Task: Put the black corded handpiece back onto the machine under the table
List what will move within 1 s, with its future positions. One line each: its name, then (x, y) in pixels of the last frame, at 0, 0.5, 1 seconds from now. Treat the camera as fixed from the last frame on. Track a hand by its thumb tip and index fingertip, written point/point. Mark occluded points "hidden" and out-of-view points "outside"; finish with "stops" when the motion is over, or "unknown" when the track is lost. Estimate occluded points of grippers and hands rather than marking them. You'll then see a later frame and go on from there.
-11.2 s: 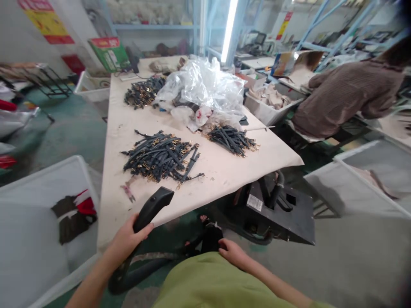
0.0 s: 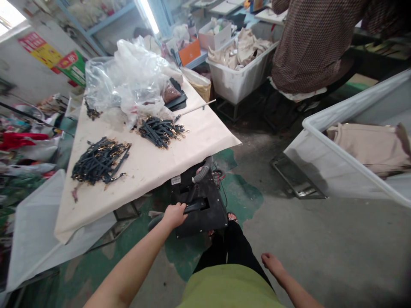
black corded handpiece: (188, 208) (195, 207) (199, 206)
left hand: (187, 214)/(184, 209) (194, 211)/(192, 207) (198, 210)/(196, 201)

